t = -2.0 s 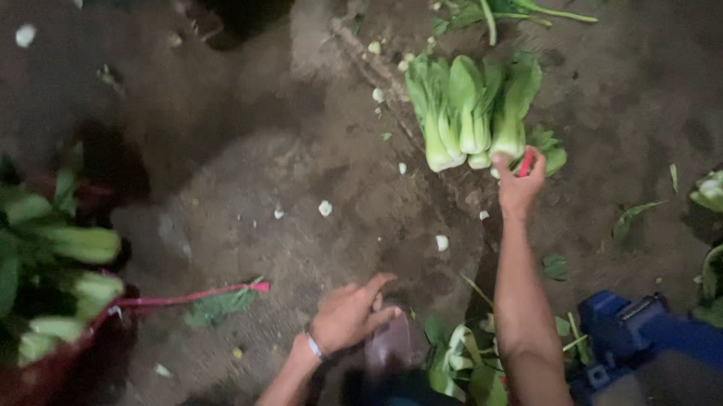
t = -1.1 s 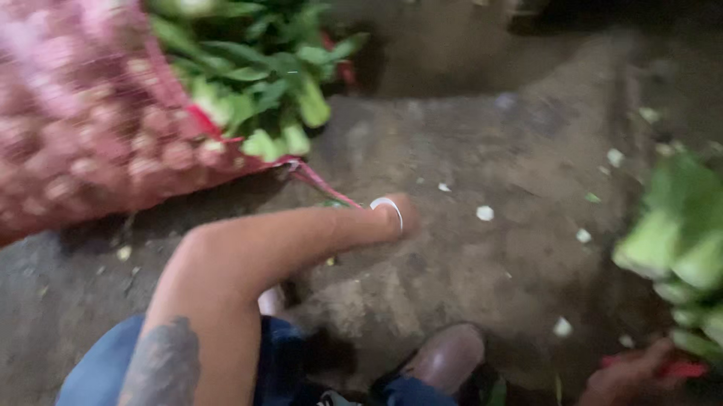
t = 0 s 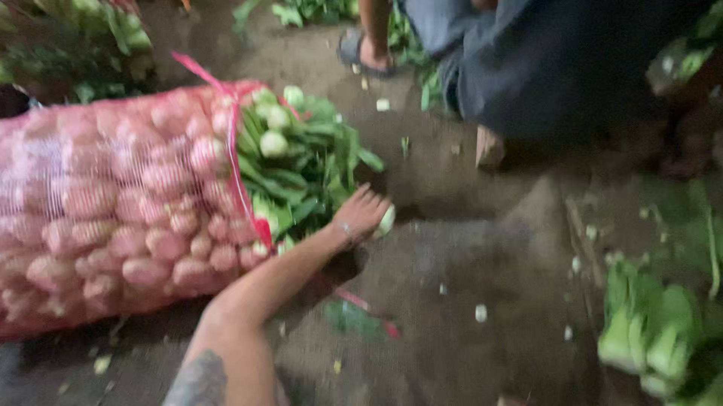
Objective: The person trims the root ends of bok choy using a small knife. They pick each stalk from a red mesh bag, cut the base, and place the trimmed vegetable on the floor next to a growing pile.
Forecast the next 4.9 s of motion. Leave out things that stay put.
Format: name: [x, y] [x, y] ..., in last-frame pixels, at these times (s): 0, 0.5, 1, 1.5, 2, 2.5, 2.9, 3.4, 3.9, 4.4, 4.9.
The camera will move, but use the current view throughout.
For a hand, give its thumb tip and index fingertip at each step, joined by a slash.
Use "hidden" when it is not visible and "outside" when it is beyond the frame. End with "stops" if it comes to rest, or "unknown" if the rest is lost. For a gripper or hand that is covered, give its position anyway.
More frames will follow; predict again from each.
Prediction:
small red-handled knife: outside outside outside [531, 405] outside [598, 388] outside outside outside [569, 401] [553, 365]
large bok choy: [373, 212] [527, 339] [499, 395] [521, 365] [515, 366] [517, 378] [522, 364] [518, 376] [510, 378] outside outside
left hand: [374, 218]/[388, 196] [524, 390]/[528, 310] [488, 320]/[507, 333] outside/[519, 351] outside/[513, 352] outside/[522, 365] outside/[523, 353] outside/[522, 362] outside/[515, 353] [487, 333]/[512, 371] [490, 306]/[520, 335]
right hand: [504, 367]/[505, 371] outside outside/[589, 398] outside outside [603, 399]/outside outside outside outside [546, 394]/[542, 376] [558, 385]/[525, 368]

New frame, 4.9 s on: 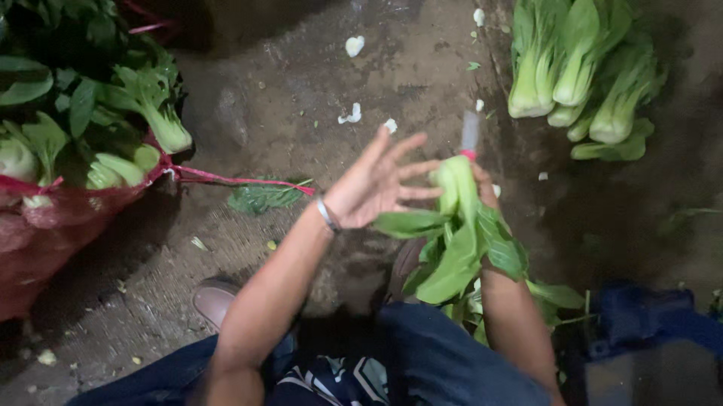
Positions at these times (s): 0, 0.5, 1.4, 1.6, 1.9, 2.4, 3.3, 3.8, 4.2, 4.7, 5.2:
small red-handled knife: [469, 147] [581, 259] [503, 201] [570, 188] [670, 118] [546, 213] [463, 212] [391, 172] [390, 179] [433, 184] [475, 206]
large bok choy: [460, 223] [496, 187] [467, 137] [555, 108] [721, 35] [622, 72] stops
small bok choy: [157, 115] [157, 115] [157, 115] [157, 115] [157, 115] [157, 115] [163, 109] [353, 121] [369, 155] [389, 181] [347, 197]
left hand: [379, 125]/[426, 136] [425, 192]/[407, 162] [489, 184]/[477, 144] [534, 170]/[516, 123] [371, 153]/[353, 132] [119, 199]/[103, 166] [178, 132]/[192, 113] [362, 154]/[364, 103] [370, 186]/[373, 129] [399, 212]/[389, 164] [367, 163]/[384, 180]
right hand: [475, 164]/[445, 161] [499, 241]/[553, 194] [471, 202]/[485, 183] [550, 177]/[549, 172] [655, 83]/[694, 92] [529, 200]/[547, 196] [441, 202]/[452, 195] [386, 188]/[403, 161] [388, 188]/[412, 185] [385, 208]/[412, 168] [457, 225]/[479, 208]

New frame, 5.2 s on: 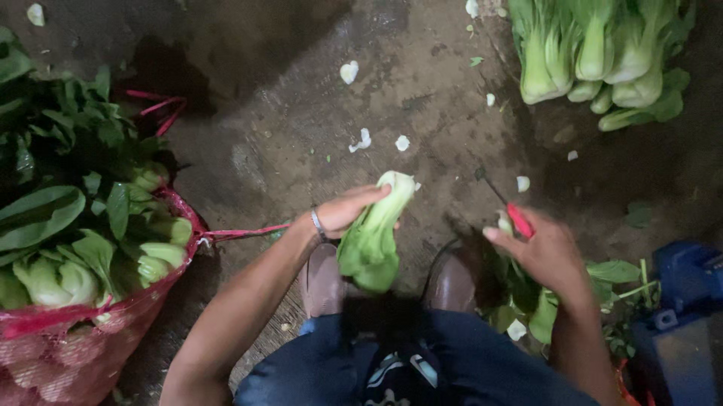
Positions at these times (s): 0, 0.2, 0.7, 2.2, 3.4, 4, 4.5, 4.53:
small red-handled knife: [507, 208] [481, 211] [432, 224] [446, 199] [638, 95] [486, 180] [494, 173] [494, 173]
small bok choy: [376, 228] [388, 226] [413, 204] [406, 252] [631, 29] hidden hidden hidden
left hand: [389, 191]/[408, 200] [403, 199]/[412, 183] [418, 229]/[423, 188] [402, 199]/[426, 219] [298, 190]/[276, 173] [34, 138]/outside outside outside
right hand: [494, 231]/[512, 207] [473, 220]/[478, 201] [431, 236]/[449, 225] [419, 208]/[417, 195] [604, 83]/[674, 68] [460, 183]/[470, 170] [468, 176]/[476, 166] [469, 176]/[476, 165]

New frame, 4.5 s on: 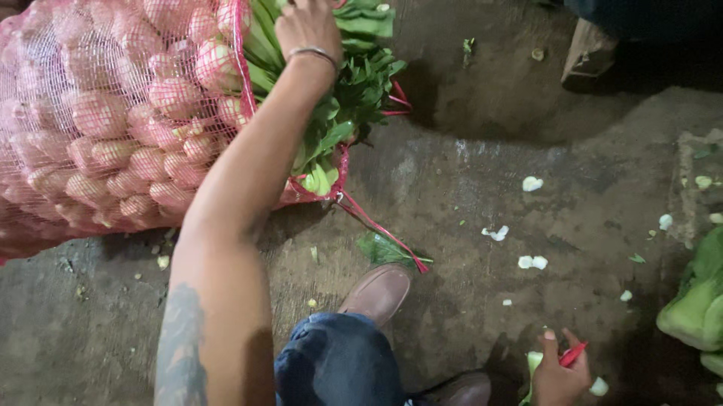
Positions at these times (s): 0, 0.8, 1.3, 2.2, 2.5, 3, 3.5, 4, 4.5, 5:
small red-handled knife: [573, 354] [610, 312] [588, 329] [538, 365] [632, 369] [556, 328] [544, 317] [552, 318] [613, 329] [501, 321]
slender bok choy: [319, 20] [554, 344] [558, 303] [571, 306] [552, 271] [552, 272] [558, 284] [558, 284] [536, 302] [527, 322]
leafy bok choy: hidden [474, 302] [526, 265] [526, 289] [472, 298] [493, 266] [492, 278] [491, 279] [478, 287] [458, 305]
left hand: [322, 16]/[310, 2] [511, 308]/[565, 289] [522, 311]/[539, 228] [514, 339]/[563, 300] [513, 285]/[532, 266] [508, 296]/[534, 266] [509, 310]/[534, 281] [501, 305]/[535, 277] [489, 317]/[524, 297] [469, 337]/[483, 315]
right hand: [548, 336]/[560, 334] [552, 327]/[576, 281] [519, 317]/[554, 285] [497, 326]/[584, 352] [579, 346]/[604, 329] [547, 332]/[577, 336] [533, 319]/[569, 329] [539, 318]/[577, 329] [596, 324]/[625, 343] [483, 328]/[507, 312]

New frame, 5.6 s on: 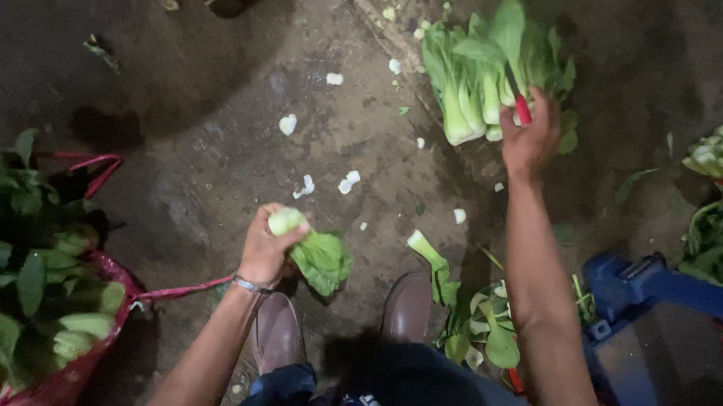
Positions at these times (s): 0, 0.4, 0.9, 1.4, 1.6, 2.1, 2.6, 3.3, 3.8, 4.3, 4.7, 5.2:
small red-handled knife: [517, 97] [444, 197] [358, 254] [364, 262] [377, 248] [391, 244] [388, 213] [384, 233] [457, 229] [345, 249] [349, 249] [384, 211]
leafy bok choy: [307, 244] [312, 229] [334, 237] [342, 248] [343, 257] [354, 262] [358, 263] [341, 241] [303, 223] [327, 233] [328, 236] [251, 209]
left hand: [305, 224]/[289, 207] [333, 225]/[308, 197] [350, 267]/[345, 215] [345, 281]/[353, 229] [358, 291]/[359, 242] [368, 285]/[363, 238] [368, 258]/[353, 213] [340, 258]/[347, 222] [310, 238]/[315, 200] [338, 260]/[339, 228] [340, 266]/[343, 229] [273, 202]/[265, 180]
right hand: [502, 106]/[533, 84] [424, 199]/[433, 181] [349, 272]/[384, 242] [356, 279]/[393, 250] [372, 268]/[407, 242] [376, 287]/[370, 236] [360, 233]/[378, 211] [388, 259]/[393, 246] [441, 233]/[452, 222] [337, 264]/[374, 246] [345, 263]/[381, 246] [365, 227]/[382, 203]

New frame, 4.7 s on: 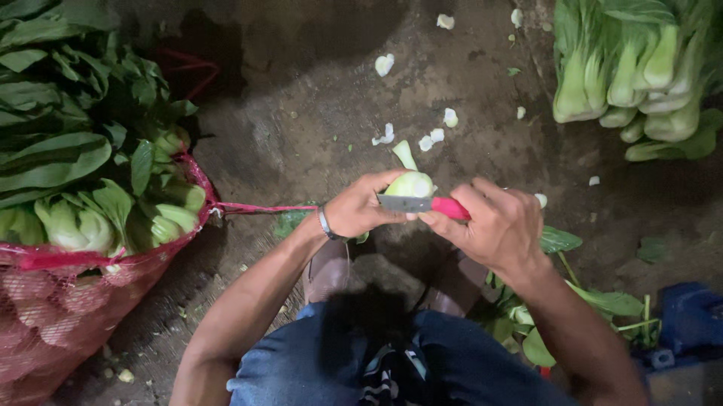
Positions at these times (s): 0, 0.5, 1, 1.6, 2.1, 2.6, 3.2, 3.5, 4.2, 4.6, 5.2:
small red-handled knife: [429, 204] [459, 178] [520, 232] [526, 263] [484, 241] outside [720, 113] [516, 159] [487, 143] [492, 135] [503, 101]
leafy bok choy: [407, 187] [336, 144] [335, 152] [410, 225] [447, 243] outside [697, 63] hidden hidden hidden hidden
round-based bok choy: hidden hidden hidden hidden hidden hidden hidden outside outside outside [445, 117]
left hand: [413, 220]/[423, 185] [360, 141]/[354, 117] [347, 135]/[348, 126] [400, 242]/[426, 216] [438, 259]/[463, 208] [400, 197]/[396, 152] [314, 186]/[300, 147] [190, 197]/[170, 164] outside outside [444, 118]/[429, 79]
right hand: [423, 217]/[463, 209] [436, 190]/[458, 169] [522, 247]/[526, 228] [500, 261]/[497, 251] [465, 255]/[460, 241] outside [688, 111]/[705, 97] [517, 174]/[510, 155] [475, 163]/[469, 142] [478, 151]/[471, 129] [462, 125]/[465, 80]

